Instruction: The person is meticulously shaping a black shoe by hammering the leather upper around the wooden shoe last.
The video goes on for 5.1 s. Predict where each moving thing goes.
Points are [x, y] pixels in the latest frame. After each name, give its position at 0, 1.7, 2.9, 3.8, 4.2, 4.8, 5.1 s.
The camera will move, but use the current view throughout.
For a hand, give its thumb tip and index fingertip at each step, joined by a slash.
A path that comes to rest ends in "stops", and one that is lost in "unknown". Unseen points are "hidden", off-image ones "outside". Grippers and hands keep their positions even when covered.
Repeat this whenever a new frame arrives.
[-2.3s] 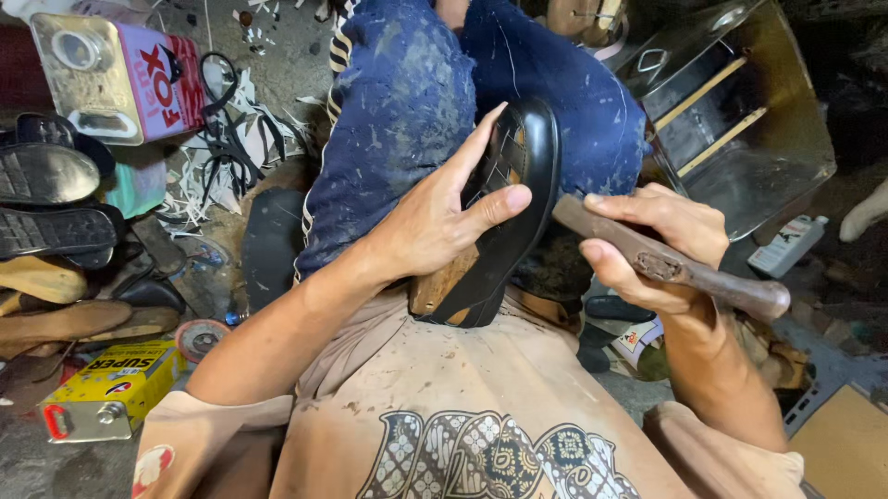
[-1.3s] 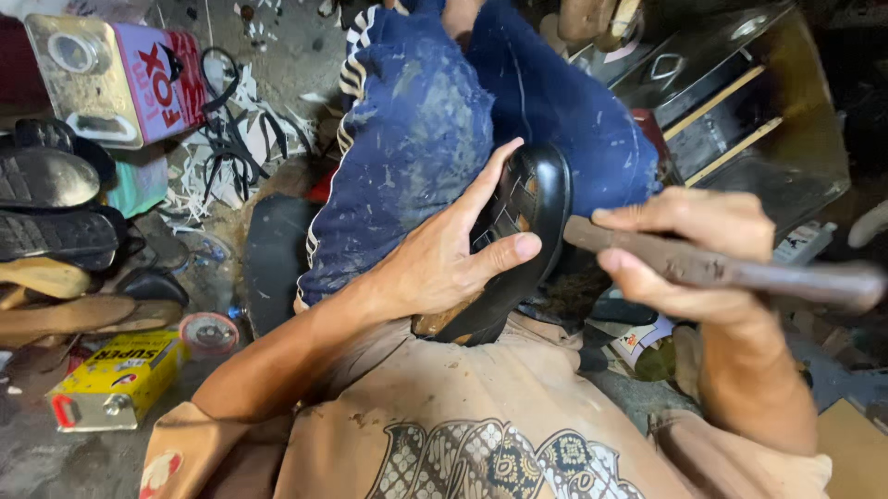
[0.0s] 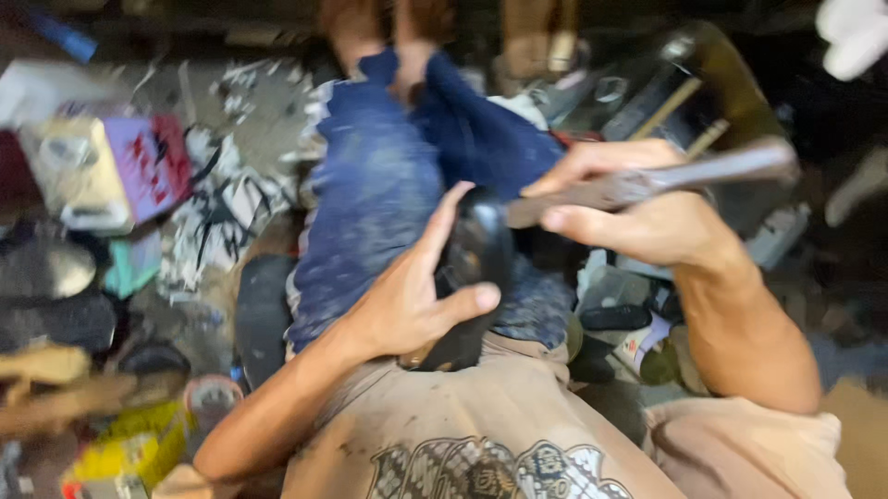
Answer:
black leather shoe on wooden last: [469, 277] [440, 266] [440, 266] [433, 265] [431, 287] [452, 255] [481, 255]
cobbler's hammer: [638, 187] [558, 296] [513, 352] [513, 352] [513, 352] [513, 352] [523, 336]
black rubber sole: [47, 322] [3, 393] outside [712, 172] [651, 153] [646, 163] [646, 163]
left hand: [494, 299]/[465, 191] [59, 342]/outside outside [487, 330]/[444, 255] [473, 326]/[426, 252] [494, 319]/[419, 216] [516, 337]/[461, 227]
right hand: [549, 224]/[538, 202] [581, 332]/[580, 310] [571, 414]/[545, 387] [691, 214]/[730, 190] [646, 187]/[678, 153] [563, 374]/[575, 371] [519, 378]/[527, 369]

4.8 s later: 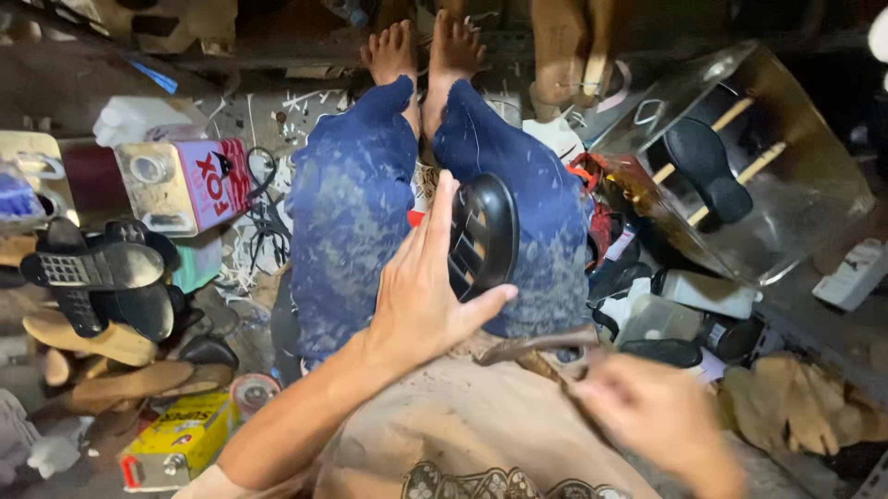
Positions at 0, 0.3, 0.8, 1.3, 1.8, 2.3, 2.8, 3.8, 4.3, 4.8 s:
black leather shoe on wooden last: [480, 243] [507, 248] [494, 265] [497, 272] [499, 278] [519, 303] [499, 256] [492, 276] [493, 277] [457, 272]
cobbler's hammer: [541, 349] [547, 336] [662, 390] [769, 316] [642, 302] [731, 301] [628, 402] [651, 391] [649, 382] [716, 336]
left hand: [511, 304]/[441, 185] [530, 322]/[481, 198] [517, 340]/[471, 211] [514, 334]/[476, 212] [519, 330]/[485, 211] [536, 355]/[505, 233] [520, 323]/[523, 233] [530, 317]/[516, 253] [533, 325]/[523, 262] [411, 347]/[401, 283]
right hand: [587, 382]/[602, 382] [539, 380]/[549, 373] [616, 413]/[623, 361] [729, 311]/[729, 260] [568, 304]/[563, 255] [673, 324]/[639, 263] [554, 370]/[572, 316] [563, 363]/[577, 312] [559, 351]/[568, 310] [628, 339]/[619, 287]

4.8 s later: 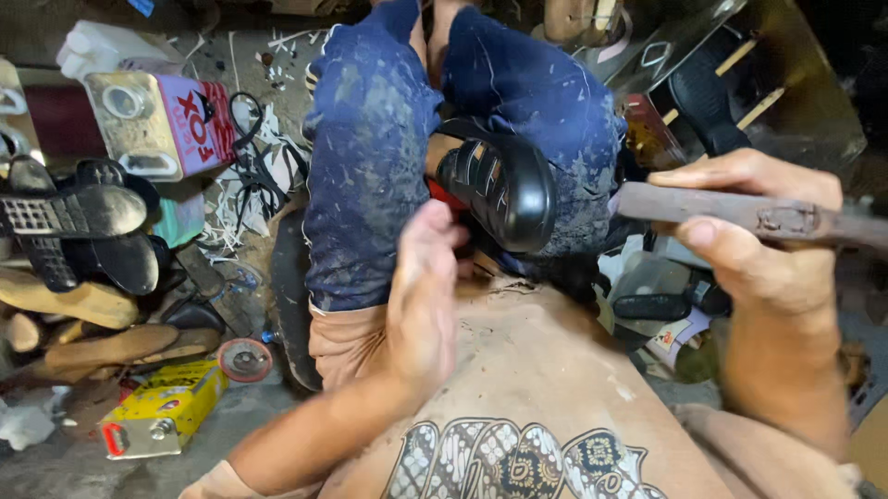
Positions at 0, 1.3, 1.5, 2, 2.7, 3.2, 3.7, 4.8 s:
black leather shoe on wooden last: [494, 183] [499, 144] [503, 145] [509, 143] [506, 136] [505, 133] [503, 137] [512, 143]
cobbler's hammer: [777, 219] [712, 298] [677, 311] [700, 255] [677, 283] [680, 285] [683, 262] [679, 286]
left hand: [450, 258]/[429, 202] [512, 148]/[480, 125] [518, 143]/[486, 120] [527, 153]/[489, 138] [526, 154]/[484, 113] [527, 152]/[488, 113] [527, 166]/[481, 118] [531, 170]/[487, 119]
right hand: [679, 235]/[667, 186] [636, 288]/[637, 248] [604, 293]/[615, 247] [603, 275]/[596, 240] [600, 277]/[607, 236] [600, 275]/[607, 238] [601, 261]/[604, 224] [604, 273]/[610, 238]

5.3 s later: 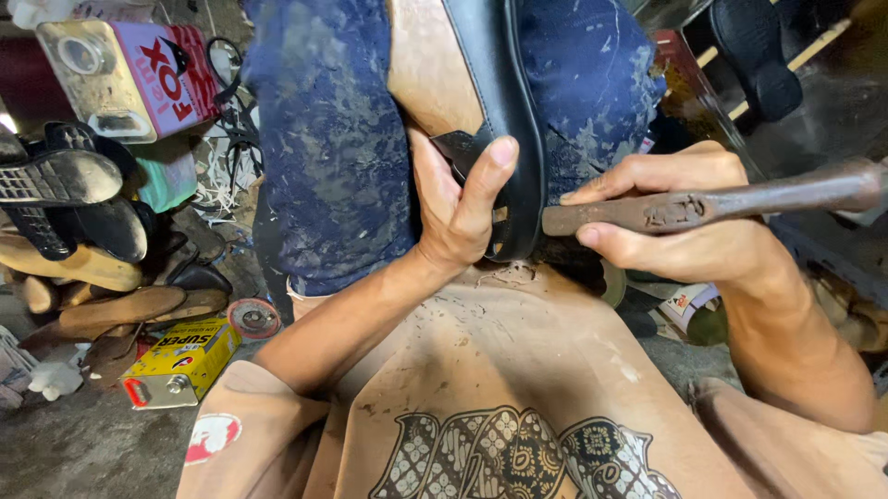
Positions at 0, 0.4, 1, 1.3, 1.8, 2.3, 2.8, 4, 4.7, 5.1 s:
black leather shoe on wooden last: [479, 118] [477, 106] [481, 124] [483, 122] [477, 119] [482, 128] [472, 189] [472, 185] [470, 197] [474, 227]
cobbler's hammer: [687, 211] [686, 231] [702, 253] [677, 269] [677, 218] [682, 206] [639, 292] [642, 228] [664, 148] [662, 264]
left hand: [502, 150]/[449, 78] [502, 150]/[454, 78] [510, 187]/[448, 104] [493, 157]/[467, 98] [487, 160]/[472, 111] [491, 200]/[464, 146] [467, 251]/[456, 193] [467, 239]/[459, 178] [479, 247]/[450, 177] [462, 144]/[466, 108]
right hand: [581, 236]/[574, 207] [590, 233]/[589, 195] [621, 252]/[618, 205] [594, 260]/[602, 217] [573, 236]/[572, 204] [577, 247]/[565, 213] [549, 287]/[552, 248] [537, 231]/[542, 199] [557, 202]/[553, 171] [576, 240]/[590, 195]

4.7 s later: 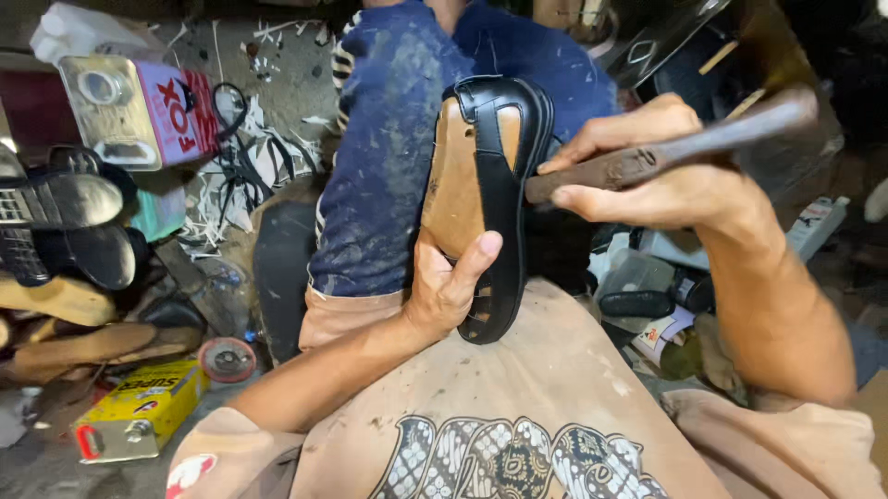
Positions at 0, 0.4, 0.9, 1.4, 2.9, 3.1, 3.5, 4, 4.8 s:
black leather shoe on wooden last: [486, 205] [495, 224] [486, 209] [492, 207] [496, 183] [573, 124] [556, 92] [558, 115] [560, 145]
cobbler's hammer: [645, 162] [649, 257] [625, 246] [641, 224] [703, 118] [793, 200] [681, 233] [718, 190] [730, 225]
left hand: [495, 245]/[466, 191] [492, 151]/[490, 128] [485, 149]/[478, 123] [492, 156]/[475, 99] [505, 152]/[488, 83] [549, 168]/[579, 65] [544, 29]/[527, 58] [558, 79]/[551, 83] [556, 150]/[555, 153]
right hand: [562, 206]/[557, 183] [577, 240]/[586, 204] [550, 223]/[563, 186] [561, 212]/[569, 180] [607, 156]/[601, 125] [725, 200]/[715, 151] [616, 194]/[646, 151] [614, 177]/[623, 143] [620, 225]/[620, 189]

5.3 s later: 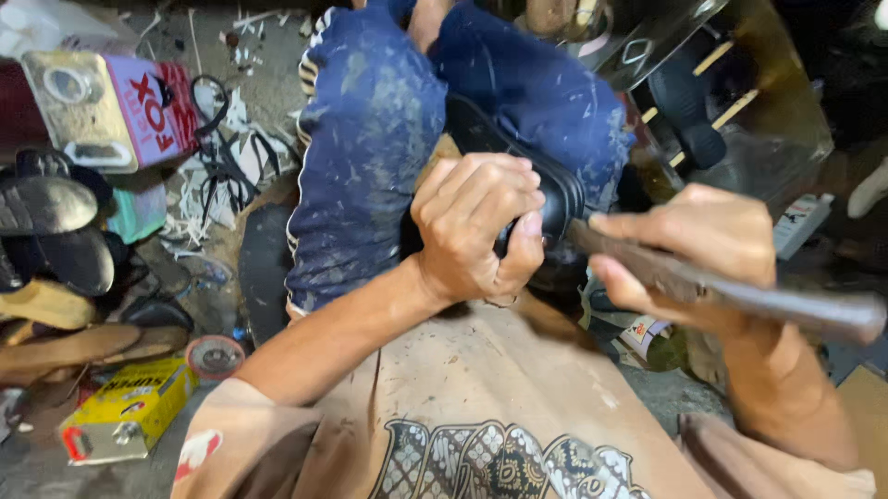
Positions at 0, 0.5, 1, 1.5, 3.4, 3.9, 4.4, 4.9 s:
black leather shoe on wooden last: [506, 177] [500, 180] [494, 190] [482, 168] [471, 155] [463, 154] [468, 174] [516, 199]
cobbler's hammer: [701, 286] [699, 281] [695, 139] [705, 240] [625, 203] [618, 236] [597, 311] [775, 267]
left hand: [531, 214]/[535, 213] [531, 238]/[535, 226] [467, 311]/[457, 268] [482, 234]/[457, 178] [470, 201]/[448, 169] [455, 184]/[442, 188] [443, 160]/[462, 156] [514, 267]/[487, 201]
right hand: [591, 264]/[601, 228] [603, 266]/[609, 227] [671, 172]/[654, 175] [668, 259]/[667, 238] [586, 217]/[599, 259] [626, 260]/[620, 237] [617, 310]/[619, 296] [713, 292]/[682, 299]

